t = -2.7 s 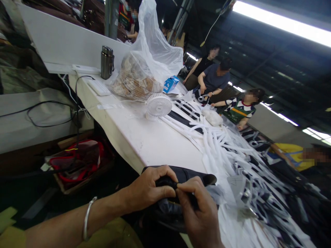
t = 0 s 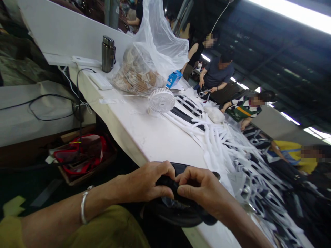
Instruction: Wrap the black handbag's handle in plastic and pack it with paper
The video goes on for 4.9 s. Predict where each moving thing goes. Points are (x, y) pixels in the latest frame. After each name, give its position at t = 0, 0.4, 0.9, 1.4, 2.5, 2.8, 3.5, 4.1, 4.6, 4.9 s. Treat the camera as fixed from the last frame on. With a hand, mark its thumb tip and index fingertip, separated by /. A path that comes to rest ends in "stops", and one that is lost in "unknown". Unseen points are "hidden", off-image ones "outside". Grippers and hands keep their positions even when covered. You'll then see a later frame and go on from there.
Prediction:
black handbag: (177, 198) (176, 194) (179, 195) (177, 202) (181, 199) (182, 201) (181, 201) (185, 207) stops
left hand: (173, 196)/(173, 180) (166, 182)/(173, 176) (165, 186)/(171, 183) (165, 194)/(160, 190) (170, 170)/(171, 164) (173, 183)/(170, 176) (177, 176)/(180, 168) (175, 177)/(178, 174) (174, 175)/(172, 173) (170, 173)/(174, 174)
right hand: (179, 189)/(180, 188) (178, 180)/(179, 184) (185, 189)/(178, 189) (180, 195)/(174, 192) (182, 171)/(178, 170) (183, 175)/(176, 175) (190, 172)/(186, 172) (184, 194)/(184, 192) (183, 195)/(181, 195) (184, 191)/(180, 191)

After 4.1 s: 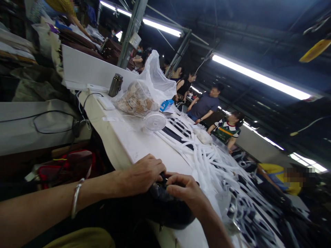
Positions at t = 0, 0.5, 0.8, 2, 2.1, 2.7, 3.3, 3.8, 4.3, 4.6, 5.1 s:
black handbag: (167, 203) (165, 204) (165, 205) (164, 199) (165, 199) (165, 197) (166, 195) (164, 195) (166, 193) (164, 194) (161, 192)
left hand: (161, 179)/(163, 178) (160, 178)/(158, 176) (157, 177)/(160, 178) (163, 178)/(166, 172) (163, 177)/(166, 173) (162, 175)/(166, 172) (159, 175)/(163, 169) (160, 173)/(163, 172) (155, 173)/(161, 167) (153, 173)/(160, 169) (159, 171)/(160, 170)
right hand: (166, 189)/(166, 189) (165, 192)/(164, 192) (166, 189)/(164, 189) (172, 174)/(169, 174) (172, 175)/(169, 176) (172, 177)/(169, 177) (174, 172)/(171, 171) (170, 176)/(165, 181) (168, 175)/(163, 175) (168, 176)/(164, 183) (166, 174)/(162, 176)

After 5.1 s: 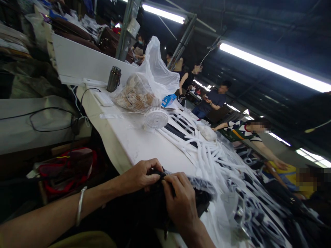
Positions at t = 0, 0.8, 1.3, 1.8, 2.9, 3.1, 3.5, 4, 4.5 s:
black handbag: (163, 203) (161, 205) (162, 204) (162, 205) (159, 212) (163, 211) (162, 208) (163, 211) (166, 207)
left hand: (160, 177)/(161, 175) (160, 173)/(160, 174) (158, 184)/(163, 175) (162, 184)/(165, 178) (156, 193)/(161, 185) (154, 186)/(160, 183) (150, 191)/(159, 190) (158, 194)/(169, 190) (159, 192)/(168, 192)
right hand: (169, 181)/(163, 183) (163, 181)/(159, 184) (167, 178)/(163, 176) (172, 179)/(167, 181) (168, 191)/(167, 198) (168, 188)/(168, 185) (169, 190)/(166, 194) (170, 197)/(164, 197) (171, 193)/(168, 195)

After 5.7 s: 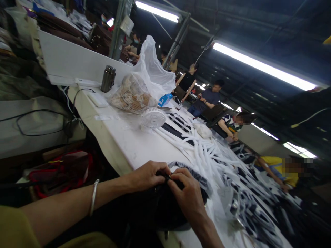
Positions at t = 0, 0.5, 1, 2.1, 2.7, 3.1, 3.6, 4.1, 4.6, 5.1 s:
left hand: (162, 182)/(172, 179) (167, 177)/(168, 172) (166, 173)/(168, 170) (160, 183)/(167, 176) (166, 177)/(166, 173) (168, 182)/(170, 173) (166, 182)/(170, 174) (169, 177)/(170, 174) (165, 175)/(169, 170) (166, 173)/(175, 167)
right hand: (172, 180)/(169, 181) (178, 180)/(170, 175) (169, 174)/(165, 176) (172, 175)/(167, 174) (177, 173)/(172, 174) (179, 175)/(174, 176) (178, 174)/(173, 178) (176, 177)/(172, 181) (174, 176)/(171, 177) (175, 177)/(175, 178)

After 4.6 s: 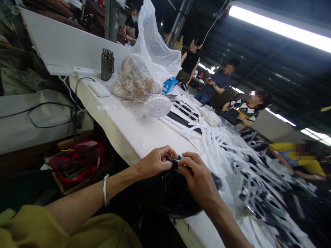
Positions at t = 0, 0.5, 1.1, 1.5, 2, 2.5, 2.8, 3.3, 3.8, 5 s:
black handbag: (175, 190) (175, 184) (172, 186) (171, 184) (170, 186) (172, 187) (173, 188) (179, 188) (183, 191) (187, 170)
left hand: (172, 165)/(176, 160) (172, 163)/(182, 156) (174, 168)/(177, 166) (177, 165)/(179, 164) (176, 168)/(181, 167) (176, 168)/(176, 167) (175, 171)/(177, 170) (174, 167)/(172, 166) (174, 170)/(173, 165) (184, 152)/(183, 155)
right hand: (182, 166)/(178, 166) (183, 167)/(183, 168) (188, 166)/(183, 167) (188, 165)/(184, 166) (185, 168)/(184, 166) (184, 167)/(183, 160) (183, 170)/(181, 171) (179, 166)/(179, 169) (180, 169)/(181, 174) (186, 158)/(185, 157)

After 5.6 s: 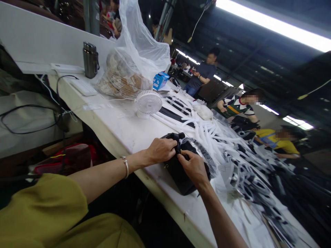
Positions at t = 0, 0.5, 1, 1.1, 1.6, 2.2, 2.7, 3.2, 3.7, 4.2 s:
black handbag: (184, 165) (179, 159) (178, 154) (183, 156) (182, 154) (180, 158) (179, 159) (184, 159) (173, 162) (173, 164)
left hand: (173, 149)/(173, 148) outside (200, 228)/(193, 220) (189, 170)/(185, 172) (179, 156)/(174, 161) (183, 154)/(178, 158) (177, 141)/(185, 142) (182, 146)/(184, 147) (181, 142)/(184, 146) (181, 155)/(184, 150)
right hand: (180, 154)/(178, 153) (190, 158)/(203, 136) (196, 160)/(198, 135) (191, 162)/(192, 137) (179, 163)/(180, 144) (185, 161)/(183, 158) (189, 155)/(187, 153) (213, 143)/(215, 143) (185, 154)/(182, 153) (187, 153)/(185, 153)

